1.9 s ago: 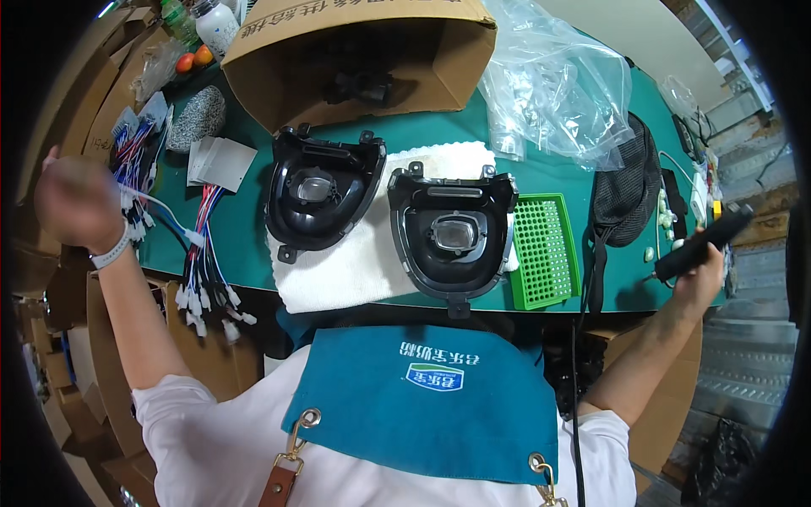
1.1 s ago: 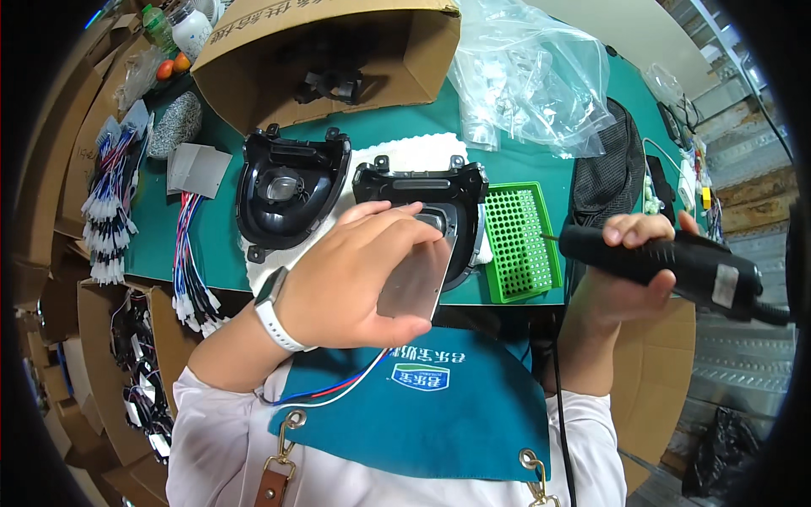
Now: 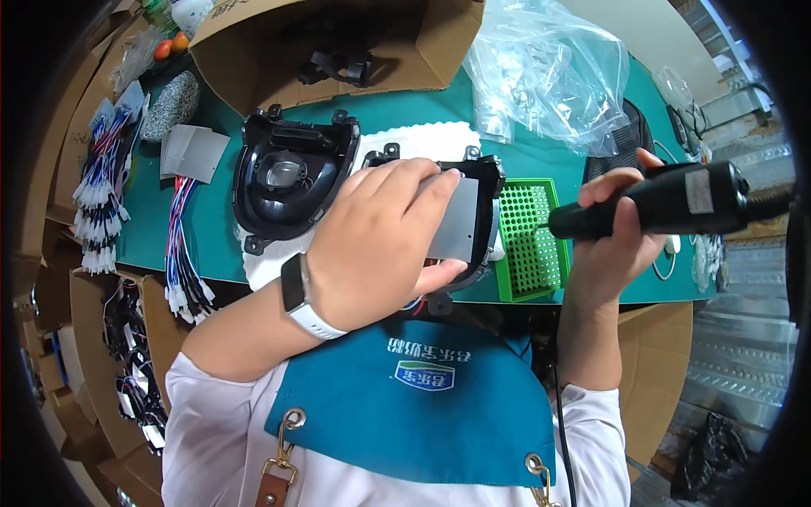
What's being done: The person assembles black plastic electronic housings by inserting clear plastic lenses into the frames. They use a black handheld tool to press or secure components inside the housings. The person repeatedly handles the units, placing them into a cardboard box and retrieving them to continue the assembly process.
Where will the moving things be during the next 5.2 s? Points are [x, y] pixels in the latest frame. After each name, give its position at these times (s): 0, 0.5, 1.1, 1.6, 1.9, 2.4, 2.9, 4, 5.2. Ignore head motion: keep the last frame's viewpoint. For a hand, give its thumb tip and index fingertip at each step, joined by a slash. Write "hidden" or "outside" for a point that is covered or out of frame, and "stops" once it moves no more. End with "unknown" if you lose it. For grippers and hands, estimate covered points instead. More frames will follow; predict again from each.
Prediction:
black electric screwdriver: [649, 205] [646, 241] [621, 219] [633, 183] [666, 242] [653, 232] [654, 230] [622, 270] [527, 237]
black plastic housing with lens: [471, 222] [483, 215] [480, 205] [481, 207] [484, 215] [483, 217] [483, 220] [452, 219] [451, 218]
metal LED plate with wires: [454, 222] [460, 210] [464, 208] [462, 208] [462, 211] [460, 213] [463, 216] [447, 215] [450, 216]
left hand: [439, 260]/[455, 177] [454, 244]/[452, 174] [457, 246]/[454, 178] [458, 240]/[449, 182] [459, 245]/[448, 179] [451, 250]/[444, 178] [455, 258]/[451, 183] [437, 284]/[430, 249] [446, 279]/[449, 256]
right hand: [631, 198]/[642, 153] [686, 304]/[681, 134] [606, 241]/[616, 108] [670, 229]/[629, 92] [682, 257]/[681, 179] [659, 246]/[658, 172] [663, 217]/[669, 181] [726, 341]/[726, 170] [625, 355]/[592, 100]

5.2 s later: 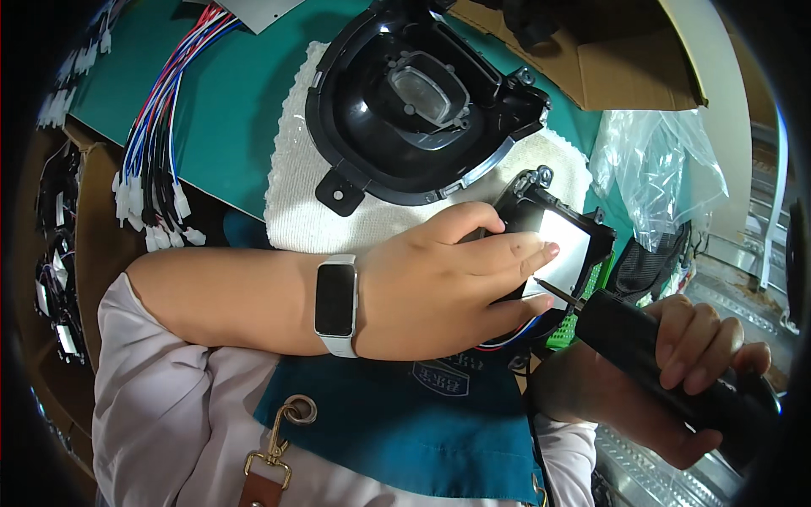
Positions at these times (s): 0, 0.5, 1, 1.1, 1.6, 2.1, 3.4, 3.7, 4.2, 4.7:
black electric screwdriver: [665, 370] [661, 360] [701, 417] [682, 427] [666, 393] [648, 361] [656, 397] [664, 373] [668, 356] [659, 371]
black plastic housing with lens: [558, 260] [556, 255] [557, 243] [560, 252] [463, 492] [54, 277] hidden hidden hidden hidden
black plastic housing with lens: [421, 101] [421, 101] [421, 101] [421, 101] [421, 101] [421, 101] [474, 214] [497, 235] [514, 247] [514, 247]
metal LED plate with wires: [558, 257] [557, 252] [560, 244] [566, 251] [416, 469] hidden hidden hidden hidden hidden
metal LED plate with wires: [264, 10] [264, 10] [264, 10] [264, 10] [264, 10] [264, 10] [264, 10] [264, 10] outside outside
left hand: [523, 315]/[535, 294] [523, 314]/[531, 292] [505, 322]/[530, 323] [518, 324]/[534, 323] [373, 482]/[384, 479] unknown
right hand: [691, 470]/[754, 359] [672, 474]/[745, 361] [701, 479]/[755, 419] [692, 472]/[733, 434] [690, 444]/[725, 412] [692, 422]/[721, 380] [659, 431]/[690, 370] [672, 392]/[692, 336] [668, 366]/[688, 311] [668, 367]/[689, 344]

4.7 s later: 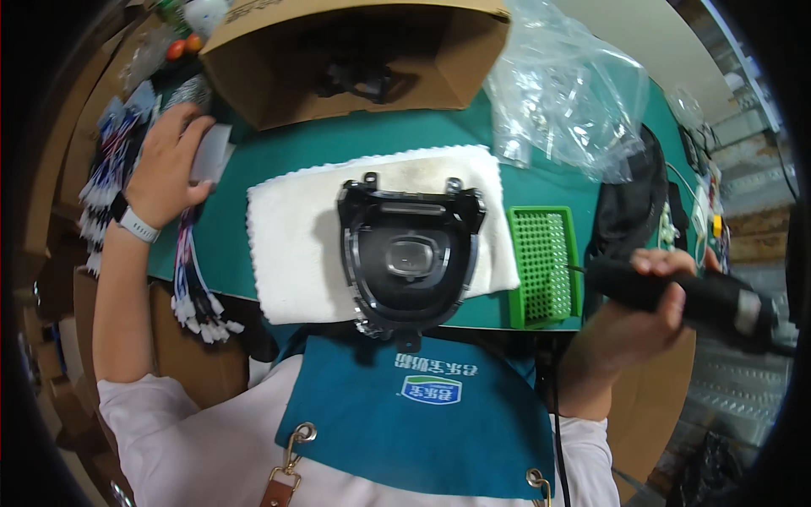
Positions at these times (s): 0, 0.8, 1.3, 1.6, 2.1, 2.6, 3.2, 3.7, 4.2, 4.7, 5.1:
black electric screwdriver: [678, 298] [637, 296] [606, 290] [588, 278] [552, 213] [683, 287] [667, 293] [673, 291] [568, 305] [504, 296] [468, 292]
black plastic housing with lens: [409, 256] [452, 251] [453, 246] [459, 242] [459, 238] [445, 253] [446, 257] [462, 261] [445, 256] [444, 249] [442, 248]
metal LED plate with wires: [210, 153] [437, 249] [436, 248] [439, 247] [441, 246] [429, 248] [421, 250] [443, 258] [450, 251] [451, 243] [451, 244]
left hand: [192, 178]/[204, 117] [421, 283]/[430, 207] [424, 283]/[429, 206] [426, 284]/[434, 205] [426, 284]/[434, 211] [419, 288]/[425, 209] [417, 289]/[419, 212] [440, 318]/[457, 226] [419, 331]/[437, 288] [430, 341]/[439, 285] [434, 332]/[438, 283]
right hand: [678, 287]/[706, 246] [693, 404]/[706, 184] [661, 384]/[668, 154] [616, 356]/[632, 144] [526, 251]/[521, 99] [712, 305]/[711, 223] [673, 322]/[677, 227] [695, 297]/[704, 247] [650, 472]/[696, 199] [543, 468]/[598, 206] [479, 459]/[519, 209]

